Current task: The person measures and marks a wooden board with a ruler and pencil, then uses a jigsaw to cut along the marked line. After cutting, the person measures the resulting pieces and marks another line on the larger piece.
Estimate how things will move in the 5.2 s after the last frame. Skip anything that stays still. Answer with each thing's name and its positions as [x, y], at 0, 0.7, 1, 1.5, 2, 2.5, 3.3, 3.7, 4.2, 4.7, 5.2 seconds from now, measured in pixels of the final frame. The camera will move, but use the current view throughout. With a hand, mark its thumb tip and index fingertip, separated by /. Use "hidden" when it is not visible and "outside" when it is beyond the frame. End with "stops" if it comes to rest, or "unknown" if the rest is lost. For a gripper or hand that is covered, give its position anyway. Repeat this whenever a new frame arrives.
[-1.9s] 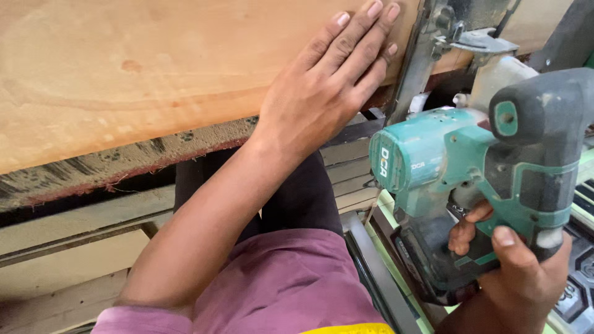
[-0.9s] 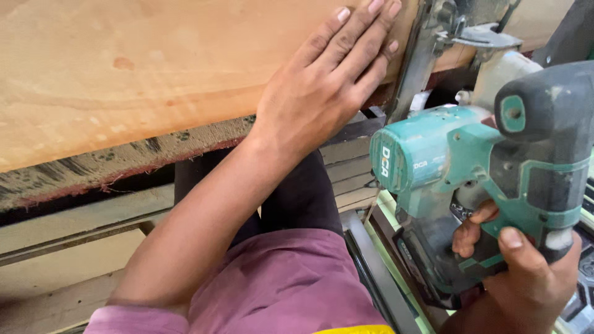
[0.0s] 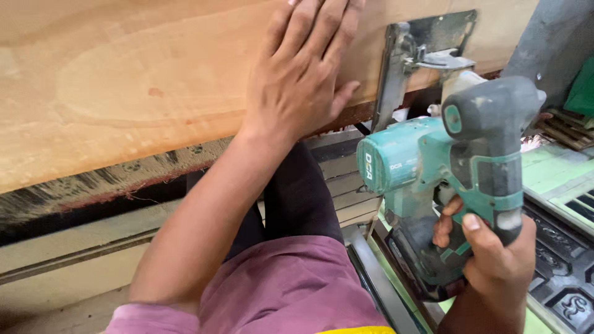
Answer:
teal cordless circular saw: [450, 162] [435, 155] [435, 153] [446, 148] [453, 142] [454, 138] [464, 135] [482, 121] [481, 119] [475, 119] [480, 110]
left hand: [351, 80]/[354, 4] [348, 57]/outside [351, 56]/outside [352, 60]/outside [350, 60]/outside [348, 69]/[337, 8] [354, 65]/[342, 4] [359, 56]/outside [358, 60]/outside [356, 65]/outside [359, 65]/outside
right hand: [471, 218]/[454, 208] [448, 199]/[435, 196] [446, 200]/[434, 195] [455, 196]/[443, 189] [467, 196]/[453, 192] [473, 197]/[457, 193] [486, 191]/[467, 186] [499, 187]/[479, 181] [504, 184]/[484, 178] [497, 180]/[476, 175] [506, 172]/[483, 167]

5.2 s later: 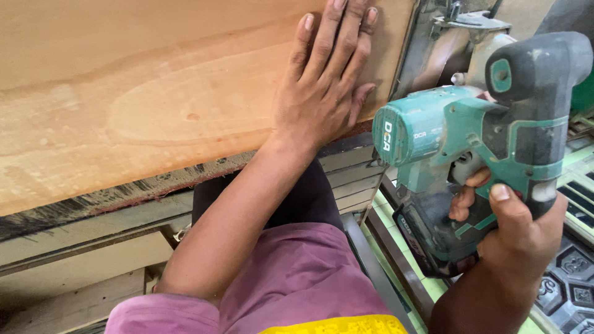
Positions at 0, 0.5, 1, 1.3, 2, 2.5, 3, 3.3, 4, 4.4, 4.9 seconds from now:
teal cordless circular saw: [480, 133] [482, 129] [485, 125] [489, 120] [492, 112] [489, 106] [490, 101] [488, 101] [483, 92] [479, 86] [485, 82]
left hand: [372, 82]/[368, 13] [368, 82]/[363, 22] [366, 85]/[362, 26] [371, 84]/[364, 22] [369, 86]/[365, 23] [362, 89]/[362, 30] [357, 91]/[359, 32] [358, 92]/[360, 35] [357, 49]/[360, 20] [364, 43]/outside [364, 43]/outside
right hand: [498, 191]/[479, 183] [499, 185]/[481, 180] [503, 182]/[483, 178] [504, 176]/[485, 173] [514, 170]/[490, 166] [509, 160]/[487, 158] [510, 158]/[484, 157] [506, 157]/[485, 155] [504, 139]/[482, 136] [493, 144]/[474, 142] [496, 140]/[481, 135]

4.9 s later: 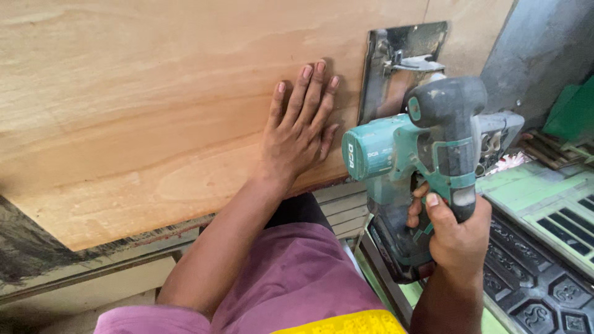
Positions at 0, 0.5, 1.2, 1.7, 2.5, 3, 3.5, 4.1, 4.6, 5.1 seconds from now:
teal cordless circular saw: [422, 151] [417, 149] [428, 139] [433, 132] [435, 127] [437, 123] [437, 118] [438, 115] [442, 110] [441, 108]
left hand: [336, 120]/[333, 76] [333, 121]/[331, 79] [338, 123]/[337, 82] [337, 123]/[336, 82] [336, 124]/[335, 82] [337, 124]/[336, 83] [336, 124]/[335, 85] [335, 128]/[333, 90] stops
right hand: [431, 195]/[422, 190] [426, 191]/[416, 187] [443, 183]/[431, 177] [448, 177]/[435, 171] [452, 171]/[439, 166] [454, 169]/[441, 164] [454, 164]/[440, 160] [458, 164]/[444, 160] [462, 161]/[451, 152] [461, 155]/[447, 150]

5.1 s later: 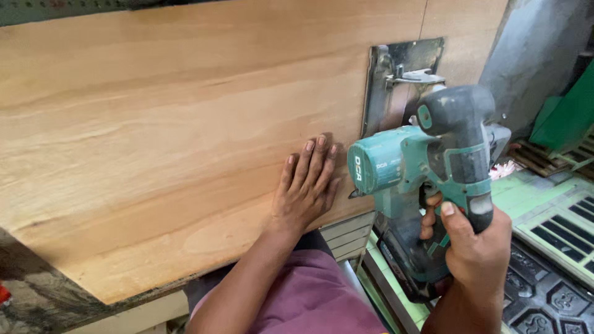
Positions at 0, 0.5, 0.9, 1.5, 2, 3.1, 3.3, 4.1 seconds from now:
teal cordless circular saw: [427, 162] [430, 156] [432, 150] [438, 136] [446, 117] [456, 95] [459, 91] [461, 80]
left hand: [337, 176]/[333, 145] [337, 176]/[334, 146] [338, 177]/[334, 147] [335, 178]/[334, 148] [335, 179]/[335, 150] [339, 182]/[336, 153] stops
right hand: [447, 204]/[434, 198] [449, 196]/[436, 194] [452, 190]/[441, 186] [462, 176]/[447, 173] [472, 158]/[456, 156] [486, 136]/[468, 133] [490, 131]/[470, 130] [498, 118]/[478, 118]

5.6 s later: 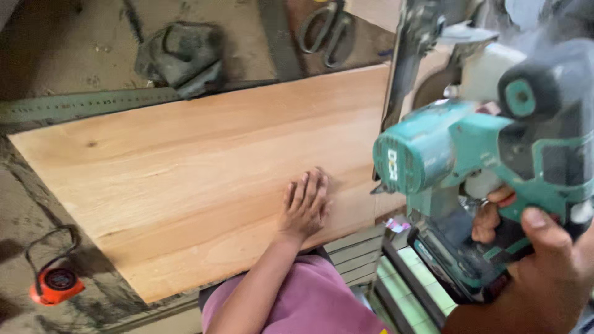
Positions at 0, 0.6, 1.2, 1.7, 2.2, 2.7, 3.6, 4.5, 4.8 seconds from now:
teal cordless circular saw: [487, 153] [434, 285] [385, 237] [382, 228] [385, 224] [389, 220] [473, 252] [448, 275] outside
small plywood offcut: hidden [378, 133] [384, 148] [398, 154] [416, 137] stops
left hand: [329, 200]/[324, 178] [305, 186]/[295, 160] [354, 208]/[350, 173] [352, 198]/[357, 170] [339, 204]/[352, 195] [318, 199]/[319, 191] [452, 274]/[444, 249] [429, 265]/[397, 235] outside/[334, 317]
right hand: [521, 223]/[513, 205] [448, 297]/[440, 291] [379, 236]/[382, 242] [376, 226]/[377, 229] [378, 221]/[379, 222] [382, 216]/[383, 220] [474, 264]/[456, 250] [445, 313]/[452, 271] [443, 224]/[427, 217]

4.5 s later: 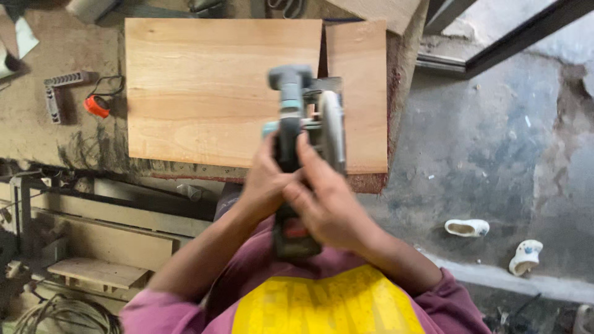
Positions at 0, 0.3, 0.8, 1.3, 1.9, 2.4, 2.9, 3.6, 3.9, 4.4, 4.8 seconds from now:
teal cordless circular saw: [304, 148] [211, 166] outside outside [26, 42] stops
large plywood board: [223, 93] [223, 93] [223, 93] [223, 93] [223, 93] [223, 93] [223, 93] [254, 102] [236, 115] [227, 112] [234, 99]
long steel ruler: [172, 13] [172, 13] [172, 13] [172, 13] [172, 13] [172, 13] [191, 8] [189, 11] outside [222, 44] [248, 158]
left hand: [312, 169]/[292, 132] [202, 174]/[203, 148] outside outside [37, 43]/[43, 44] [68, 133]/[56, 129] [172, 182]/[160, 173] [184, 180]/[188, 179] [164, 178]/[164, 168] [155, 170]/[150, 155] [154, 152]/[146, 145]
right hand: [293, 188]/[305, 140] [344, 146]/[335, 142] [318, 150]/[328, 149] [262, 146]/[272, 127] [269, 115]/[289, 100] [167, 19]/[174, 2] [169, 25]/[178, 10] [170, 26]/[180, 4] outside [194, 49]/[194, 43] [226, 155]/[224, 138]

